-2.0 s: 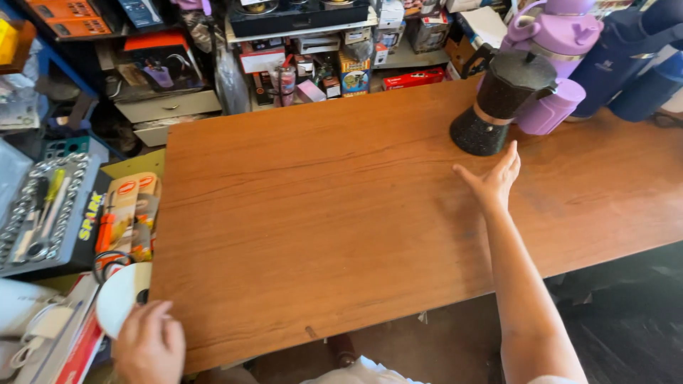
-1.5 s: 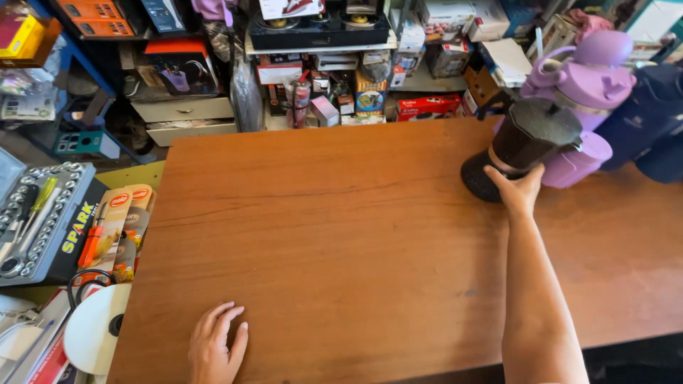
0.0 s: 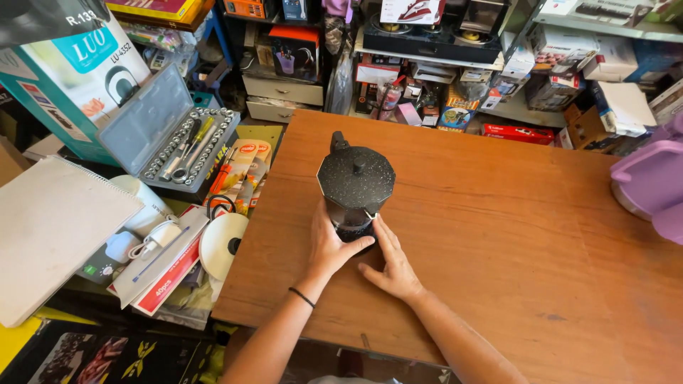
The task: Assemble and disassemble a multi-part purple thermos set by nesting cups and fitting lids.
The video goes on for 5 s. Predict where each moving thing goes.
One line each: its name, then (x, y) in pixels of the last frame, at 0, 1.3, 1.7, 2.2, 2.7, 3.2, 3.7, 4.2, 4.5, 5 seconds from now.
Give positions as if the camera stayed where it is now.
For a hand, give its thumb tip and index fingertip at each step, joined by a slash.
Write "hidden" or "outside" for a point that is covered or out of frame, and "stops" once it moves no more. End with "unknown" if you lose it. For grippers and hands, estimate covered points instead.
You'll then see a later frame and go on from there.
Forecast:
black speckled moka pot: (355, 197) (299, 123) (290, 124) stops
large purple thermos jug: (653, 176) (653, 176) (653, 176) (653, 176) outside (652, 188) (474, 235) (398, 257) (397, 246) (378, 258)
purple lidded canister: (672, 222) (672, 222) (672, 222) (672, 222) (672, 222) (671, 250) (519, 290) (445, 308) (443, 297) (372, 311)
purple holder sleeve: outside outside outside outside outside (650, 259) (504, 303) (431, 328) (430, 316) (361, 336)
purple dome cap cup: outside outside outside outside outside outside (489, 179) (397, 210) (400, 192) (390, 203)
purple steel-lined tumbler: hidden hidden hidden hidden (648, 149) (575, 150) (414, 181) (351, 188) (354, 179) hidden
white wrapped straw: outside outside outside outside (677, 103) (584, 117) (400, 166) (322, 187) (327, 175) (353, 162)
left hand: (373, 241)/(327, 195) (316, 158)/(280, 136) (313, 205)/(284, 185) (364, 271)/(347, 232) (380, 279)/(366, 237) (382, 275)/(364, 236) (363, 264)/(342, 229) (331, 295)/(337, 257) (359, 272)/(350, 252) (317, 245)/(306, 226)
right hand: (361, 267)/(374, 219) (346, 269)/(351, 230) (438, 234)/(464, 214) (586, 181)/(633, 180) (626, 175)/(624, 179) (562, 207)/(560, 209) (408, 262)/(408, 258) (337, 299)/(351, 271) (431, 309)/(467, 298) (358, 328)/(396, 277)

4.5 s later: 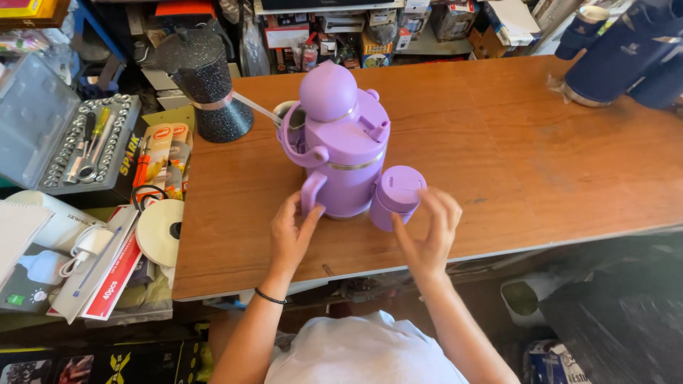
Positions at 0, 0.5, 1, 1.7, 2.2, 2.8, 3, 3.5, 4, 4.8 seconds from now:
large purple thermos jug: (344, 158) (326, 163) (319, 158) (300, 169) (301, 167) (303, 168) (304, 169) (314, 164) stops
purple lidded canister: (398, 195) (338, 226) (335, 222) (361, 187) (361, 188) (362, 191) (364, 191) (370, 174) stops
purple holder sleeve: (391, 213) (334, 248) (333, 244) (357, 208) (355, 210) (359, 212) (360, 212) (364, 193) stops
purple dome cap cup: (328, 93) (319, 91) (312, 89) (267, 106) (267, 105) (271, 106) (272, 108) (274, 99) stops
purple steel-lined tumbler: (290, 121) hidden hidden (233, 139) stops
white wrapped straw: (256, 108) (273, 75) (265, 73) (189, 130) (192, 127) (194, 124) (197, 127) (197, 136) stops
left hand: (322, 209)/(308, 194) (273, 194)/(256, 179) (292, 186)/(266, 172) (302, 207)/(282, 212) (300, 208)/(283, 200) (301, 208)/(281, 200) (316, 211)/(282, 195) (340, 176)/(343, 110) (334, 174)/(342, 105) (333, 174)/(342, 106)
right hand: (393, 214)/(419, 191) (333, 255)/(356, 200) (324, 273)/(363, 190) (340, 213)/(375, 170) (341, 213)/(375, 171) (343, 216)/(380, 173) (347, 218)/(382, 173) (353, 201)/(383, 154) (352, 195)/(381, 149) (352, 193)/(382, 154)

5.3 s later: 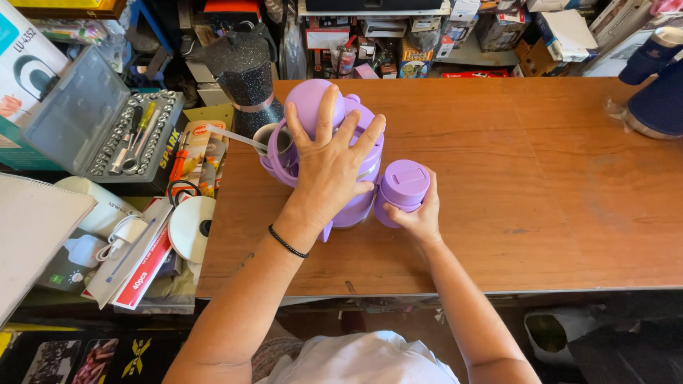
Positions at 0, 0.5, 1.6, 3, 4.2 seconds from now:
large purple thermos jug: (345, 175) (344, 174) (345, 175) (345, 176) (329, 161)
purple lidded canister: (403, 188) (403, 187) (406, 186) (410, 183) (401, 225)
purple holder sleeve: (392, 209) (392, 207) (395, 209) (398, 205) (386, 244)
purple dome cap cup: (315, 107) (314, 104) (316, 105) (316, 107) (302, 95)
purple steel-lined tumbler: (269, 143) (268, 142) (269, 142) (272, 142) (267, 121)
white wrapped straw: (236, 138) (235, 136) (237, 136) (239, 136) (233, 106)
left hand: (365, 185)/(383, 117) (364, 187)/(382, 117) (366, 186)/(386, 117) (366, 186)/(386, 118) (405, 272)/(380, 212)
right hand: (381, 205)/(416, 166) (379, 209)/(417, 165) (381, 204)/(415, 164) (389, 197)/(419, 163) (396, 238)/(408, 202)

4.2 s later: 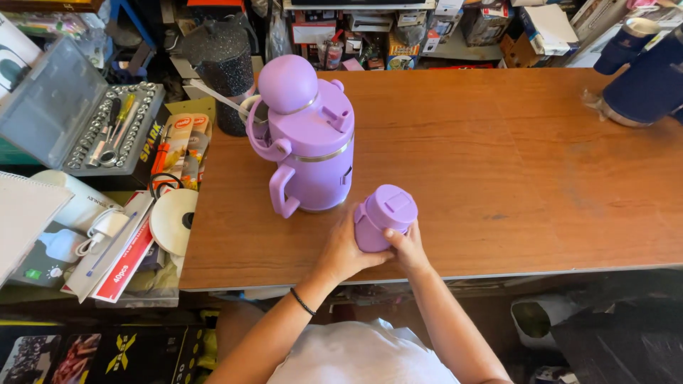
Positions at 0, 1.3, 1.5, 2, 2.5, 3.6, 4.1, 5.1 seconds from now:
large purple thermos jug: (316, 151) (316, 151) (316, 151) (316, 151) (316, 151) (316, 151) (316, 151) (332, 155)
purple lidded canister: (387, 214) (425, 190) (427, 191) (446, 200) (390, 227) (433, 178) stops
purple holder sleeve: (372, 233) (356, 231) (367, 225) (377, 205) (380, 194) (392, 176) (378, 176) (378, 176)
purple dome cap cup: (288, 84) (288, 84) (288, 84) (288, 84) (288, 84) (288, 84) (288, 84) (310, 108)
purple steel-lined tumbler: (254, 112) (254, 112) (254, 112) (254, 112) (254, 112) (254, 112) (254, 112) (268, 180)
white wrapped straw: (218, 96) (218, 96) (218, 96) (218, 96) (218, 96) (218, 96) (218, 96) (260, 190)
left hand: (392, 259)/(366, 201) (363, 265)/(346, 216) (372, 258)/(352, 208) (384, 236)/(357, 187) (393, 276)/(368, 211) (385, 198)/(384, 172) (313, 213)/(281, 193) (360, 248)/(359, 209)
right hand: (383, 226)/(394, 192) (412, 201)/(449, 173) (411, 203)/(450, 174) (434, 210)/(479, 180) (396, 243)/(406, 195) (417, 192)/(453, 155) (385, 216)/(384, 198) (357, 207)/(362, 192)

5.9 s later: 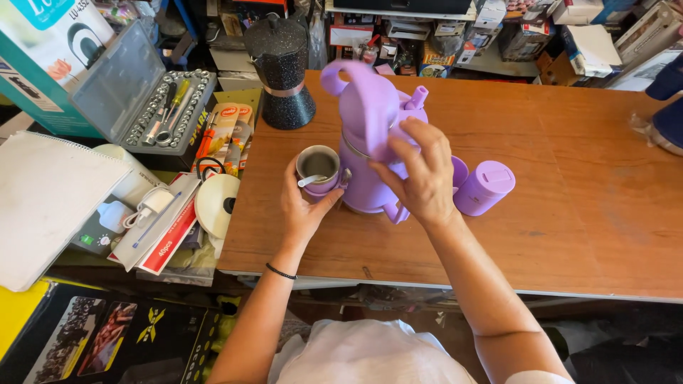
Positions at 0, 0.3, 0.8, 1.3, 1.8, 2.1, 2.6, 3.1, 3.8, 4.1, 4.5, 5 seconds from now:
purple dome cap cup: (363, 103) (367, 105) (368, 110) (362, 103) (359, 105) (361, 107) (365, 108) (362, 108) (364, 112) (363, 110) (410, 173) (453, 231)
left hand: (345, 190)/(301, 156) (342, 191)/(301, 159) (383, 248)/(348, 241) (413, 164)/(339, 118) (409, 167)/(326, 120) (407, 164)/(338, 121) (417, 159)/(321, 111) (404, 147)/(328, 100) (411, 156)/(317, 100) (412, 157)/(321, 99) (412, 157)/(329, 97) (412, 160)/(344, 93)
right hand: (373, 161)/(391, 141) (424, 121)/(469, 90) (384, 136)/(428, 87) (334, 121)/(355, 71) (338, 130)/(350, 73) (343, 128)/(345, 81) (354, 141)/(355, 78) (316, 113)/(359, 84) (363, 141)/(356, 95) (369, 140)/(350, 102) unknown

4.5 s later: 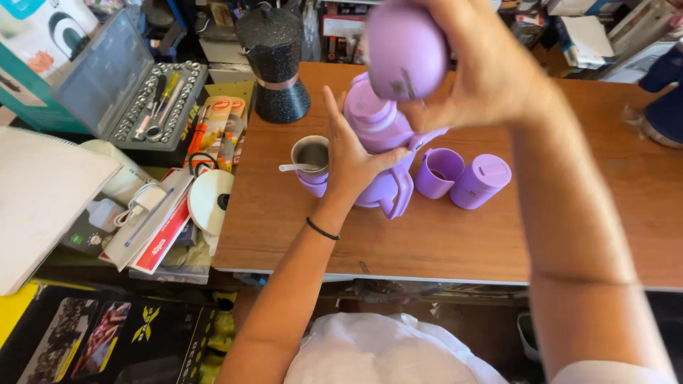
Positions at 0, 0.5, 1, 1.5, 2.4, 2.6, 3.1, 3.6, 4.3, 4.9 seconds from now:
purple dome cap cup: (406, 169) (448, 227) (453, 216) (462, 212) stops
purple steel-lined tumbler: (312, 160) (312, 160) (312, 160) (312, 160) (309, 164) (308, 164) (365, 169) (433, 205) (427, 191) (427, 191)
white wrapped straw: (298, 167) (298, 167) (298, 167) (298, 167) (300, 164) (305, 165) (426, 161) (459, 216) (430, 195) (493, 183)
left hand: (408, 152)/(323, 91) (408, 155)/(338, 86) (408, 160)/(340, 100) (335, 215)/(307, 201) (338, 180)/(305, 149) (338, 179)/(305, 148) (333, 189)/(293, 154) (347, 229)/(306, 201) (343, 230)/(306, 203) (341, 227)/(311, 204)

